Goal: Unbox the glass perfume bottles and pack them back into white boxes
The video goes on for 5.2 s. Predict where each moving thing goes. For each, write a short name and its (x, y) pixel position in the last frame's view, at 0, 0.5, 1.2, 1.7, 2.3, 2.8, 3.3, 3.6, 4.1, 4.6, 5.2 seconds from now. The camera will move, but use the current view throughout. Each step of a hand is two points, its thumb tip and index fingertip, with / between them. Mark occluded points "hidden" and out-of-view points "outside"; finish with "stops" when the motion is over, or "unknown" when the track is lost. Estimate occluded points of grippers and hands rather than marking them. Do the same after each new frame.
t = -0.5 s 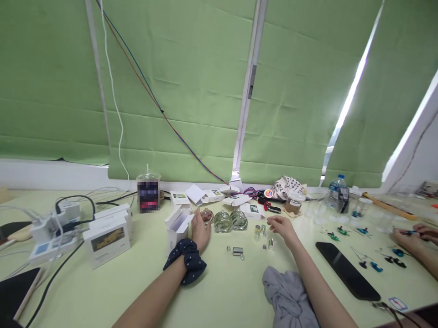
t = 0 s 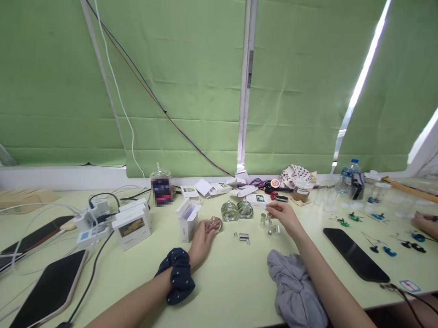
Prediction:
white box with pink picture: (188, 221) (188, 221) (188, 221) (188, 221) (188, 221) (188, 221) (188, 221) (188, 221) (188, 221) (184, 221) (197, 246)
pink glass perfume bottle: (214, 225) (210, 261) (208, 261) (211, 260) (211, 261) (211, 261) (211, 261) (211, 261) (208, 262) (209, 265) (187, 229)
gold perfume cap: (264, 220) (264, 220) (264, 220) (264, 220) (264, 220) (228, 229) (212, 241) (212, 246) (213, 249) (214, 253) (198, 213)
left hand: (214, 229)/(213, 224) (213, 269)/(209, 262) (211, 269)/(214, 241) (209, 267)/(215, 245) (210, 268)/(215, 245) (211, 269)/(213, 241) (212, 269)/(213, 239) (213, 268)/(213, 240) (212, 272)/(213, 240) (189, 229)/(186, 217) (191, 250)/(195, 224)
right hand: (265, 207)/(266, 207) (213, 246)/(209, 248) (214, 248)/(210, 253) (255, 217)/(248, 213) (263, 217)/(260, 216) (230, 229)/(231, 216) (211, 244)/(213, 239) (210, 249)/(212, 247) (211, 253)/(213, 251) (219, 267)/(212, 249) (195, 229)/(200, 209)

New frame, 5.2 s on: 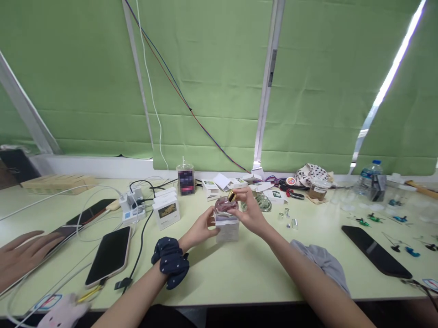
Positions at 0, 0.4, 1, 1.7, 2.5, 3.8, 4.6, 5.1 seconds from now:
gold perfume cap: (231, 197) (228, 210) hidden hidden hidden hidden hidden hidden
left hand: (223, 229)/(224, 208) (223, 229)/(222, 214) (223, 229)/(222, 215) (221, 214)/(216, 210) (223, 221)/(225, 216) (221, 218)/(224, 216) stops
right hand: (230, 209)/(234, 193) (228, 220)/(227, 207) (229, 217)/(224, 220) (236, 214)/(238, 206) (234, 216)/(232, 213) stops

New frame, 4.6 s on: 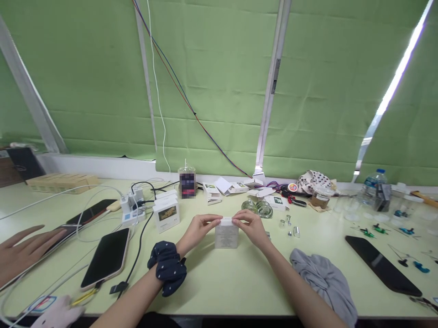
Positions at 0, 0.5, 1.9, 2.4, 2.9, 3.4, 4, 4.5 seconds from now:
white box with pink picture: (227, 233) (227, 233) (208, 231) (200, 216) (191, 209) (182, 207) (170, 206) hidden
white box with yellow picture: (167, 217) (167, 217) (167, 217) (167, 218) (168, 233) (163, 229) (168, 228) (165, 223)
left hand: (221, 221)/(225, 219) (222, 221)/(226, 220) (206, 217)/(210, 208) (171, 218)/(170, 202) (171, 230)/(174, 208) (164, 228)/(169, 211) (168, 233)/(172, 205) (164, 226)/(173, 199)
right hand: (233, 220)/(232, 220) (233, 221)/(231, 220) (210, 234)/(211, 225) (202, 221)/(204, 214) (192, 213)/(194, 205) (184, 212)/(185, 203) (184, 222)/(174, 222) (206, 208)/(206, 202)

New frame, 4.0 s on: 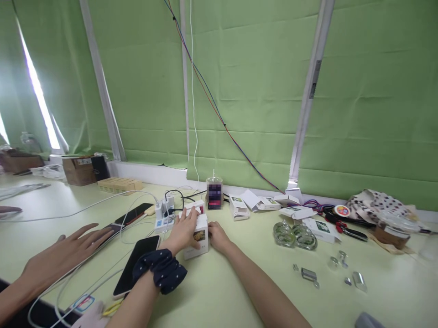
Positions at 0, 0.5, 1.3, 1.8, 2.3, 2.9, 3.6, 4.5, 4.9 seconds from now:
white box with green picture: (238, 206) (240, 203) (243, 216) (251, 262) (256, 256) (269, 244) stops
left hand: (195, 245)/(201, 214) (192, 236)/(202, 209) (230, 247)/(230, 234) (228, 248)/(234, 231) (236, 268)/(242, 237) (253, 271)/(253, 236) stops
right hand: (211, 234)/(202, 232) (234, 222)/(234, 214) (235, 228)/(233, 231) (255, 289)/(245, 281) (263, 270)/(254, 251) (266, 268)/(263, 257) (267, 271)/(262, 254) (267, 275)/(264, 256) (265, 275)/(265, 256)

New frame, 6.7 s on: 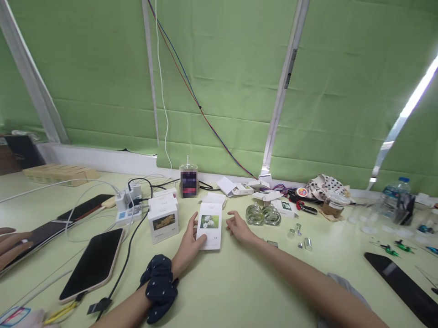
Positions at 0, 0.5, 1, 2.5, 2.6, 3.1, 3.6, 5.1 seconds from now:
white box with green picture: (209, 227) (209, 230) (209, 251) (213, 231) (213, 233) (215, 238) (215, 239) (216, 229)
white cardboard insert: (214, 199) (211, 202) (217, 207) (241, 192) (238, 193) (227, 207) (218, 218) hidden
left hand: (207, 234)/(199, 213) (203, 230)/(207, 222) (216, 241)/(212, 217) (212, 252)/(207, 214) (214, 252)/(209, 218) (215, 233)/(204, 229) (213, 230)/(203, 227) (211, 227)/(212, 218)
right hand: (227, 219)/(226, 215) (215, 211)/(216, 203) (217, 215)/(223, 207) (238, 193)/(238, 190) (240, 193)/(235, 191) (218, 212)/(239, 186) (210, 221)/(221, 208) (254, 198)/(251, 198)

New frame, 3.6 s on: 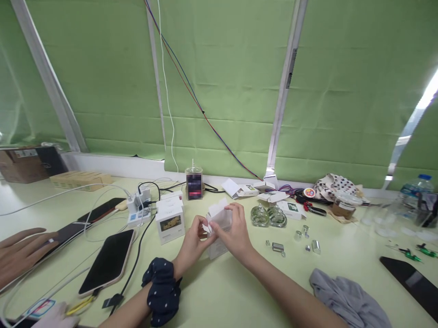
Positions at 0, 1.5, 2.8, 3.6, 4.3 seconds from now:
white box with green picture: (218, 240) (220, 230) (222, 228) (222, 229) (218, 222)
left hand: (217, 231)/(207, 228) (215, 228)/(216, 219) (219, 235)/(212, 215) (219, 235)/(213, 215) (216, 231)/(206, 208)
right hand: (213, 222)/(224, 209) (256, 199)/(253, 199) (267, 241)/(266, 239) (263, 206)/(260, 206) (258, 214)/(255, 210)

